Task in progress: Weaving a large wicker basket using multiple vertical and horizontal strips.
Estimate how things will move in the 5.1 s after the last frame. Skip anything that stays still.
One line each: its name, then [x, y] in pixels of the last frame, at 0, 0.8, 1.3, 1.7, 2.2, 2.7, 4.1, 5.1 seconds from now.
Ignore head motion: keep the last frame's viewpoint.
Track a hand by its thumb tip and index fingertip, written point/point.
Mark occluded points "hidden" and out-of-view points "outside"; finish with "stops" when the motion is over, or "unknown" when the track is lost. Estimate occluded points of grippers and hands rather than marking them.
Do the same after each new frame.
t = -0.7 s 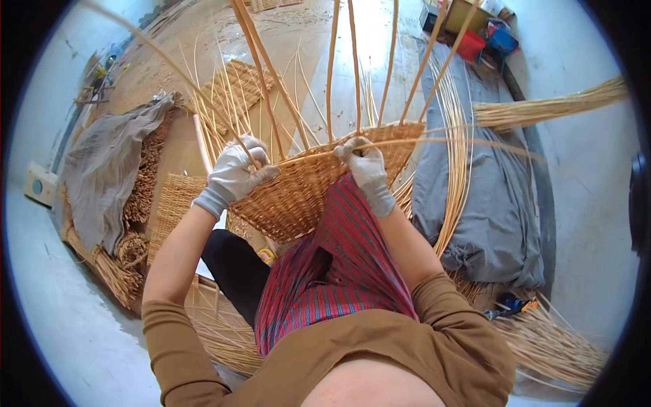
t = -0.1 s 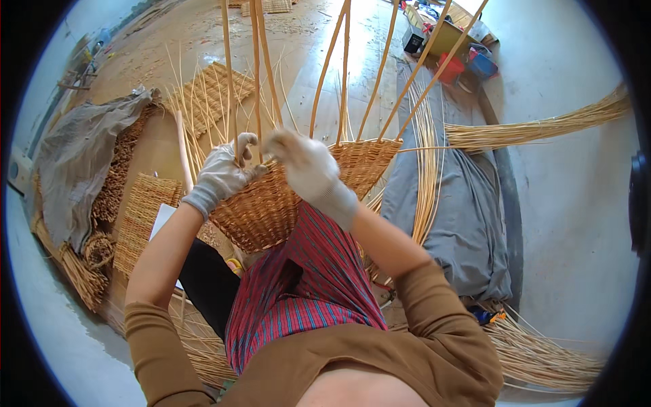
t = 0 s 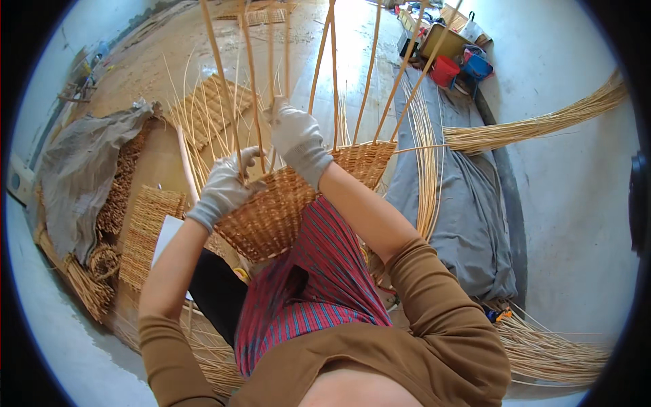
large partly woven wicker basket: [280, 201] [294, 195] [298, 194] [296, 192] [309, 188] [318, 185] [317, 180] [325, 184]
left hand: [268, 185]/[260, 151] [268, 187]/[267, 165] [286, 179]/[268, 170] [294, 176]/[291, 150] [286, 180]/[289, 154] [317, 169]/[302, 159] [310, 171]/[307, 145] [330, 164]/[333, 126]
right hand: [272, 118]/[278, 114] [339, 165]/[345, 169] [318, 217]/[318, 215] [293, 122]/[300, 122] [366, 140]/[373, 140] [350, 162]/[358, 164] [370, 154]/[375, 161] [329, 110]/[334, 109]

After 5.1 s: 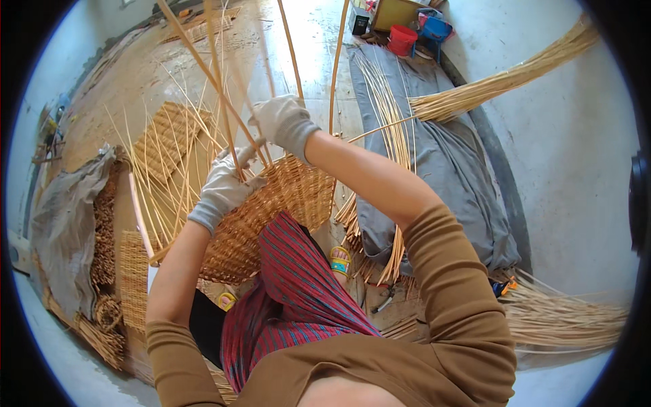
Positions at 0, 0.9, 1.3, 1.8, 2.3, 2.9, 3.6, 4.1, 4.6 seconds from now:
large partly woven wicker basket: [267, 206] [275, 202] [273, 203] [274, 201] [272, 196] [287, 193] [283, 192] [277, 202] [270, 219]
left hand: [266, 183]/[260, 141] [262, 179]/[265, 154] [291, 165]/[271, 165] [287, 167]/[275, 134] [277, 175]/[271, 155] [309, 156]/[294, 155] [305, 158]/[304, 137] [302, 154]/[295, 137] [296, 183]/[295, 159]
right hand: [255, 124]/[262, 120] [334, 148]/[341, 153] [322, 170]/[330, 168] [273, 114]/[276, 110] [300, 110]/[312, 106] [338, 161]/[346, 163] [311, 110]/[312, 85] [306, 159]/[323, 145] [311, 168]/[335, 140]

